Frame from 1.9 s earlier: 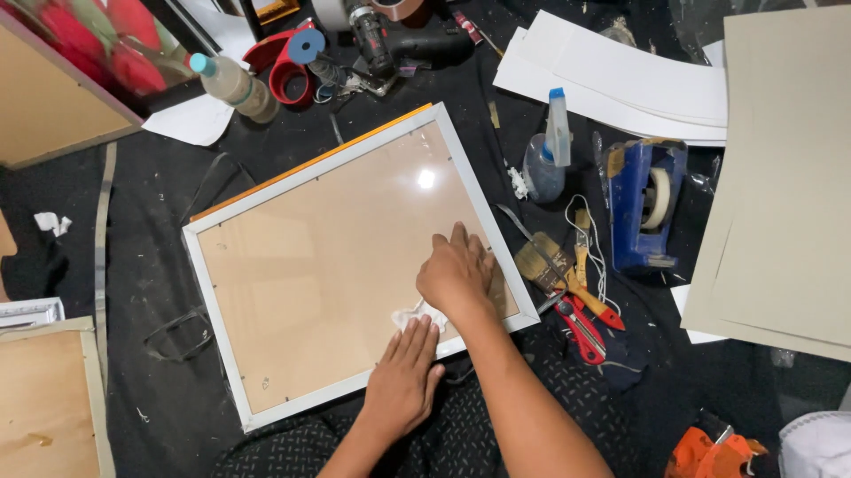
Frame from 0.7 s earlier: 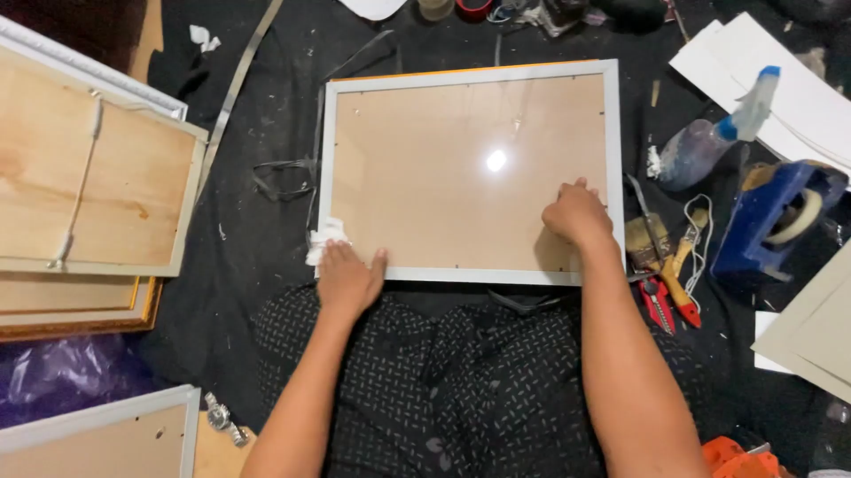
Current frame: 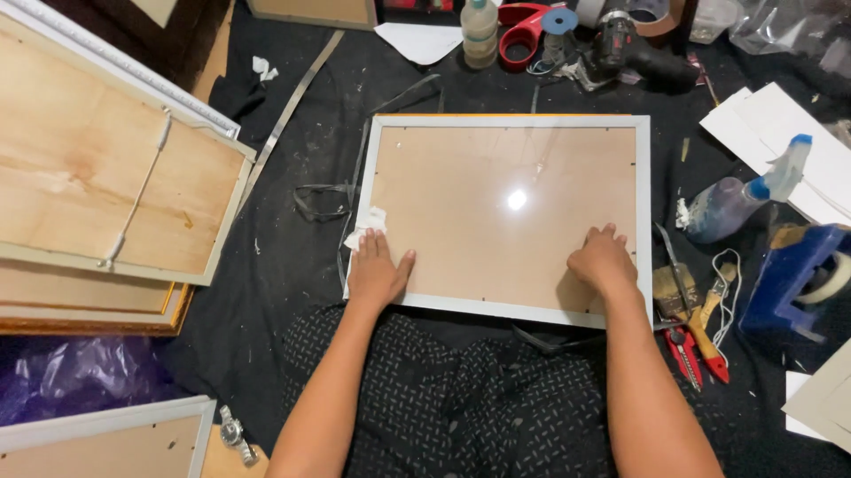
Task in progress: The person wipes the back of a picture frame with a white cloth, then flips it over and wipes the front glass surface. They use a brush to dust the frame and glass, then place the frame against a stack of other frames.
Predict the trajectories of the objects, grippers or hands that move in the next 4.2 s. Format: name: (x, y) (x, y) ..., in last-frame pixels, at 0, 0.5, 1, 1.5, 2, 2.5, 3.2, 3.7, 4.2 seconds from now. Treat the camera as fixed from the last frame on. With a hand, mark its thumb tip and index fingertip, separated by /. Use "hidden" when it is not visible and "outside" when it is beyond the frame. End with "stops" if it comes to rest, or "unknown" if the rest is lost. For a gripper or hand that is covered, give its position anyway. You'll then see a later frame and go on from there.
white cloth: (367, 227) (585, 212) (379, 167) (391, 128) (631, 125) (632, 252) (357, 282) (374, 176) (487, 128)
left hand: (418, 252)/(383, 235) (590, 277)/(587, 227) (424, 194)/(395, 180) (435, 146)/(402, 139) (645, 173)/(627, 146) (592, 295)/(588, 291) (418, 302)/(372, 287) (425, 209)/(385, 187) (533, 176)/(493, 146)
right hand: (583, 259)/(596, 233) (600, 227)/(606, 225) (588, 234)/(599, 235) (577, 238)/(589, 233) (574, 259)/(587, 232) (598, 239)/(590, 247) (559, 273)/(580, 252) (533, 287)/(570, 239) (530, 283)/(570, 239)

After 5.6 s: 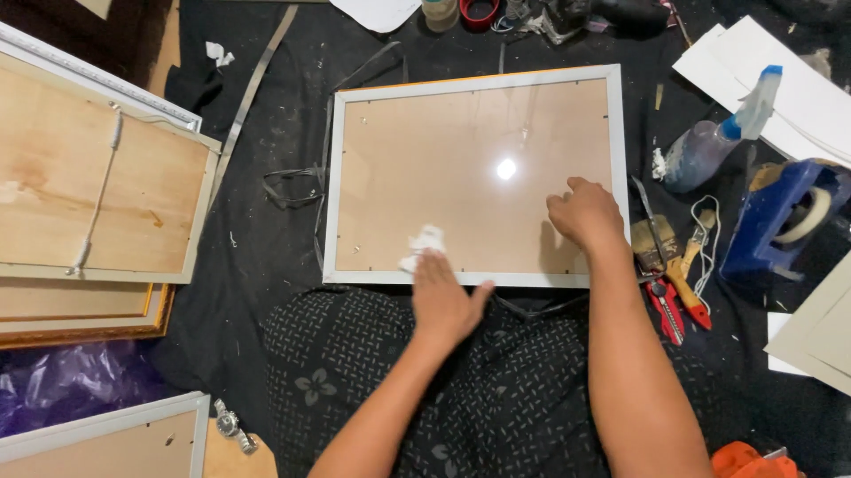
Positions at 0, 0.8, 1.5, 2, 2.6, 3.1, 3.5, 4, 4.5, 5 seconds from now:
white cloth: (424, 247) (345, 241) (534, 215) (363, 188) (520, 171) (379, 142) (595, 118) (347, 113) (504, 86) (590, 91)
left hand: (493, 285)/(439, 258) (399, 255)/(359, 241) (563, 267)/(548, 242) (425, 209)/(382, 190) (534, 223)/(527, 182) (438, 157)/(395, 146) (606, 166)/(605, 130) (394, 117)/(367, 112) (547, 116)/(513, 96) (613, 137)/(601, 110)
right hand: (556, 200)/(573, 185) (555, 197)/(574, 190) (560, 156)/(575, 182) (553, 166)/(574, 186) (560, 147)/(573, 167) (550, 151)/(572, 168) (593, 128)/(616, 137) (553, 149)/(569, 165) (553, 177)/(570, 168) (571, 177)/(559, 182)

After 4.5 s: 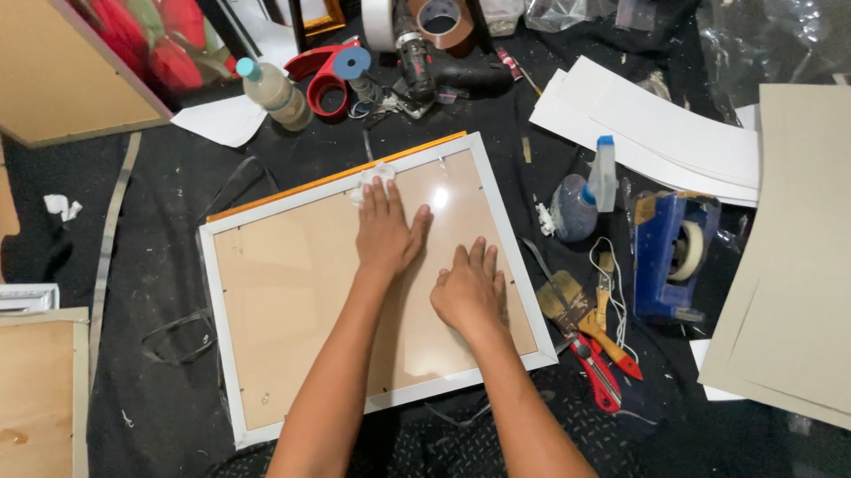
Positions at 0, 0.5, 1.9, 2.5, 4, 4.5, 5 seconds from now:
white cloth: (374, 182) (462, 164) (251, 400) (390, 360) (525, 263) (391, 381) (254, 405)
left hand: (425, 204)/(389, 186) (497, 206)/(481, 176) (324, 398)/(263, 387) (455, 402)/(403, 359) (509, 308)/(520, 274) (433, 427)/(411, 380) (320, 405)/(276, 391)
right hand: (446, 272)/(464, 250) (465, 266)/(458, 267) (467, 343)/(483, 299) (459, 324)/(468, 316) (475, 273)/(492, 236) (467, 306)/(480, 280) (422, 373)/(460, 299)

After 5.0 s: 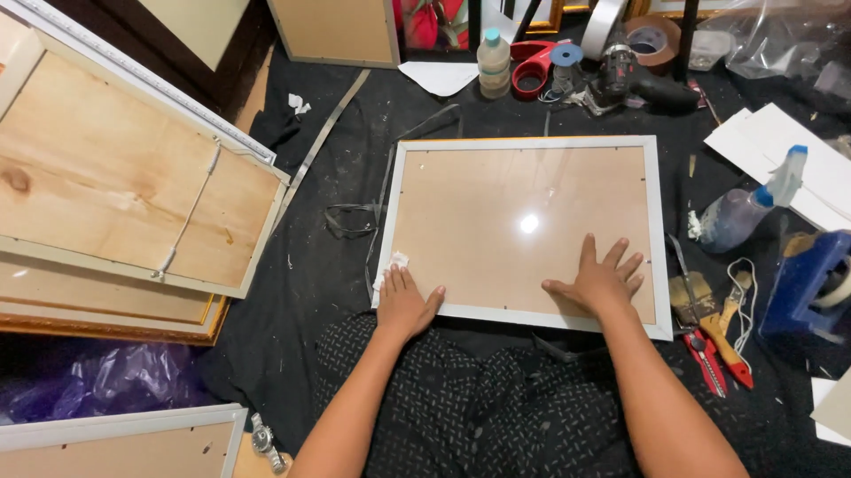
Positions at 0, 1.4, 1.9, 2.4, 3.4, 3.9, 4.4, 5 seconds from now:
white cloth: (392, 270) (521, 157) (510, 194) (578, 263) (510, 301) (550, 266) (437, 279) (388, 266)
left hand: (444, 287)/(405, 272) (553, 185)/(529, 166) (547, 224)/(520, 202) (537, 289)/(541, 260) (506, 290)/(509, 280) (448, 237)/(448, 242) (407, 219)/(402, 216) (388, 212)/(396, 220)
right hand: (545, 283)/(593, 242) (554, 268)/(587, 235) (608, 226)/(620, 216) (609, 236)/(608, 223) (527, 273)/(515, 274) (556, 268)/(571, 248) (425, 314)/(440, 292) (391, 291)/(386, 274)

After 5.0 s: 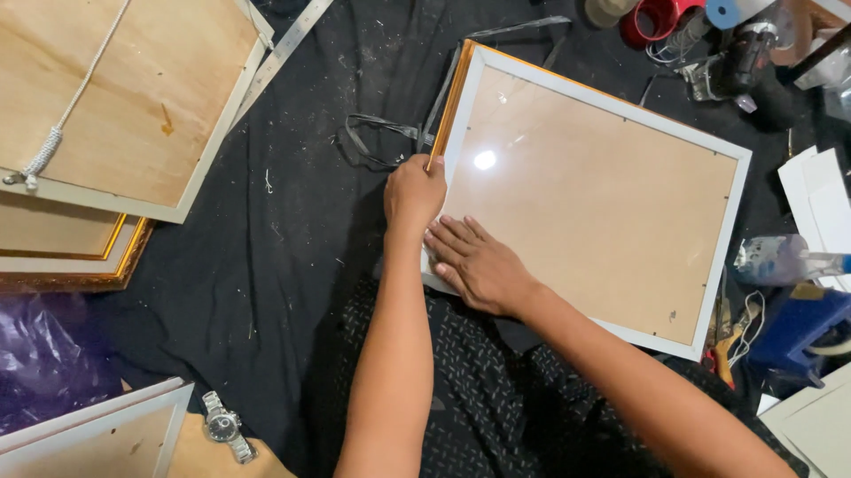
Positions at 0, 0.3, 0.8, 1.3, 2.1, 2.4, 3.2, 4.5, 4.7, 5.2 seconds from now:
white cloth: (432, 239) (432, 234) (503, 58) (731, 158) (437, 258) (660, 304) (714, 245) (491, 91) (636, 109) (729, 214)
left hand: (441, 159)/(435, 166) (425, 148)/(426, 166) (457, 174)/(431, 176) (448, 178)/(421, 185) (441, 172)/(422, 176) (441, 175)/(426, 177) (444, 176)/(430, 167) (442, 180)/(425, 171) stops
right hand: (438, 277)/(423, 246) (441, 263)/(425, 234) (468, 100)/(489, 74) (693, 174)/(714, 162) (437, 301)/(433, 273) (630, 310)/(646, 304) (674, 244)/(695, 243) (469, 138)/(483, 107) (598, 143)/(617, 121) (688, 238)/(707, 220)

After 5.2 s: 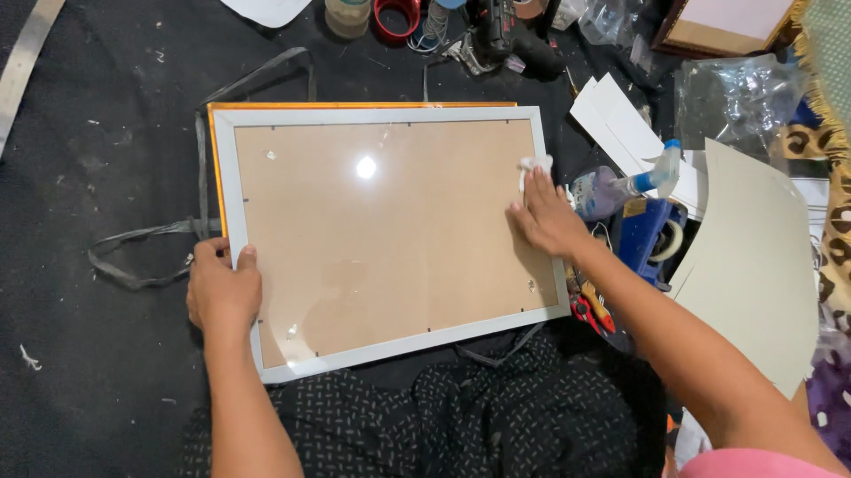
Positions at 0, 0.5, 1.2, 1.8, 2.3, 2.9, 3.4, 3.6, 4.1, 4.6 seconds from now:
white cloth: (535, 169) (394, 316) (258, 115) (374, 193) (534, 250) (503, 261) (256, 240) (449, 174) (249, 165) (538, 142)
left hand: (243, 251)/(223, 247) (203, 226)/(232, 246) (247, 245)/(235, 249) (250, 246)/(235, 257) (242, 247)/(230, 256) (246, 249)/(238, 254) (215, 227)/(230, 251) (254, 239)/(236, 255) (245, 246)/(228, 257) (249, 242)/(228, 255)
right hand: (508, 206)/(524, 178) (388, 372)/(390, 325) (246, 168)/(263, 130) (358, 245)/(384, 206) (489, 272)/(519, 254) (471, 288)/(492, 267) (264, 305)/(263, 257) (430, 216)/(444, 187) (245, 223)/(261, 178) (512, 173)/(528, 151)

